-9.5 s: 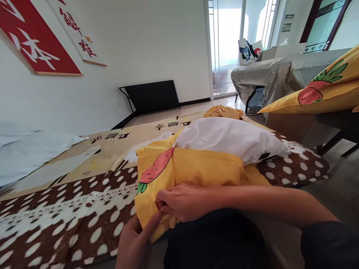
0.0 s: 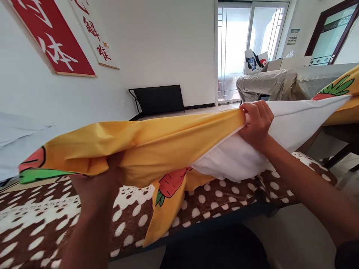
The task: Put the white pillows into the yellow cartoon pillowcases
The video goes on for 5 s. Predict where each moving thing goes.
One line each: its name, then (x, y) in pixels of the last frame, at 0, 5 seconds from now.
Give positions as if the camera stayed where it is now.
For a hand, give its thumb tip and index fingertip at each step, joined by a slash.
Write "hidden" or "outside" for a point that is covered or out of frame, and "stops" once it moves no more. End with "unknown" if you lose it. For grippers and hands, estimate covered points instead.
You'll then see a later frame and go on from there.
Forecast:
yellow pillowcase with carrot print: (154, 147) (180, 182)
white pillow: (244, 152) (268, 152)
left hand: (126, 149)/(95, 143) (119, 176)/(111, 167)
right hand: (242, 111)/(235, 105) (158, 154)/(145, 158)

